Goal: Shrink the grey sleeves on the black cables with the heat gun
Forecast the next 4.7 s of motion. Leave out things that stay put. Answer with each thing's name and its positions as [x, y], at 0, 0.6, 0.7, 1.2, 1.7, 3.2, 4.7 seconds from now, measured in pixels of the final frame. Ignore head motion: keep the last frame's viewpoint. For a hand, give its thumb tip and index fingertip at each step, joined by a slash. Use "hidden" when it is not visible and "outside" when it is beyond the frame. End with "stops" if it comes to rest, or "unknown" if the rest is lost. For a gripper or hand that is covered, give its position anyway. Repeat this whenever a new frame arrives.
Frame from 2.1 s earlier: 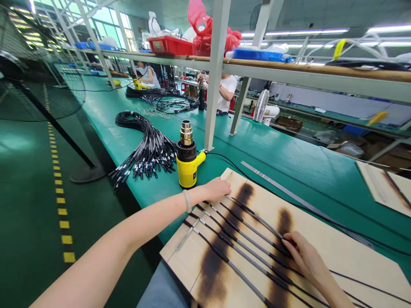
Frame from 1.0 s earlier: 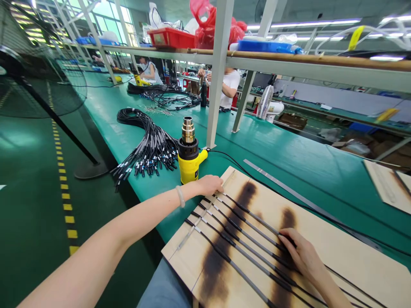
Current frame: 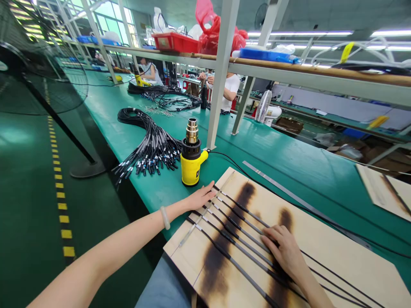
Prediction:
yellow heat gun: [192, 162] [192, 162] [192, 162] [192, 162] [192, 162] [192, 162] [270, 169]
left hand: [215, 193]/[216, 182] [216, 191]/[215, 183] [215, 192]/[215, 183] [214, 192]/[216, 183] [215, 192]/[216, 183] [210, 200]/[212, 188] [270, 167]/[290, 168]
right hand: [263, 236]/[262, 233] [257, 236]/[256, 233] [252, 237]/[251, 237] [248, 236]/[248, 237] [240, 238]/[238, 240] [230, 259]/[232, 265] [281, 201]/[260, 174]

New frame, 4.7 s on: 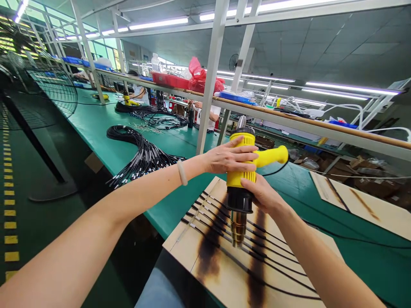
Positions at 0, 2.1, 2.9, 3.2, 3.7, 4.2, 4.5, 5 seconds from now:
yellow heat gun: [242, 169] hidden [257, 174] [255, 172] [252, 171] [250, 172] stops
left hand: [240, 165]/[251, 166] [206, 191]/[205, 189] stops

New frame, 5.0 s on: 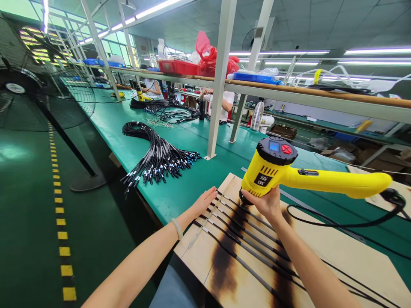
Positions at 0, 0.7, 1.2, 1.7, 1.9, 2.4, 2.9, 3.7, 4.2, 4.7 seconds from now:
yellow heat gun: [270, 172] [272, 173] [278, 177] [285, 182] [283, 179] [275, 176] [272, 176] [273, 178] [288, 189] [284, 188]

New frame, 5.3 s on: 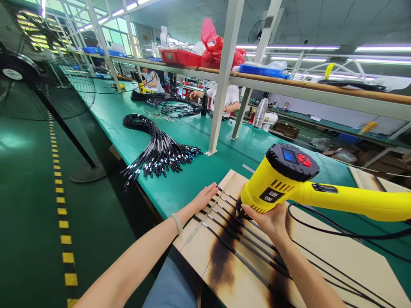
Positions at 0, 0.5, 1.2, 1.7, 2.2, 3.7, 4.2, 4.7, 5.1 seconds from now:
yellow heat gun: [281, 184] [278, 184] [279, 185] [287, 187] [298, 198] [282, 194] [280, 195] [293, 201] [303, 206]
right hand: [243, 203]/[255, 193] [240, 202]/[252, 192] [241, 204]/[254, 193] [247, 206]/[259, 195] [251, 214]/[265, 200] [250, 214]/[253, 203] [253, 210]/[256, 193] unknown

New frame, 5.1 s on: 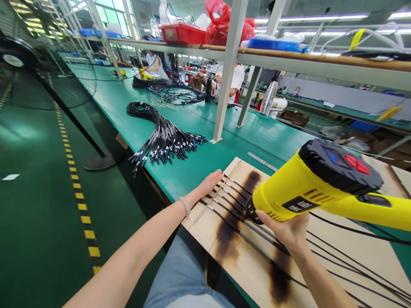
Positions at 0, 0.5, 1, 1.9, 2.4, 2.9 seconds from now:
yellow heat gun: [311, 189] [305, 188] [296, 184] [294, 185] [290, 185] [318, 201]
right hand: [262, 210]/[266, 192] [254, 210]/[259, 191] [255, 204]/[254, 188] [261, 201]/[259, 190] [258, 203]/[258, 189] [278, 215]/[269, 203]

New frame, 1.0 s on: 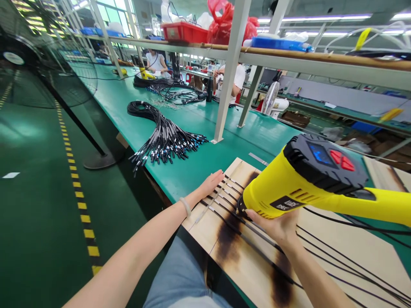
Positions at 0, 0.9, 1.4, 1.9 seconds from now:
yellow heat gun: [301, 186] [298, 186] [294, 187] [323, 204]
right hand: [258, 205]/[257, 190] [264, 203]/[262, 191] [260, 204]/[261, 191] [281, 217]/[272, 204]

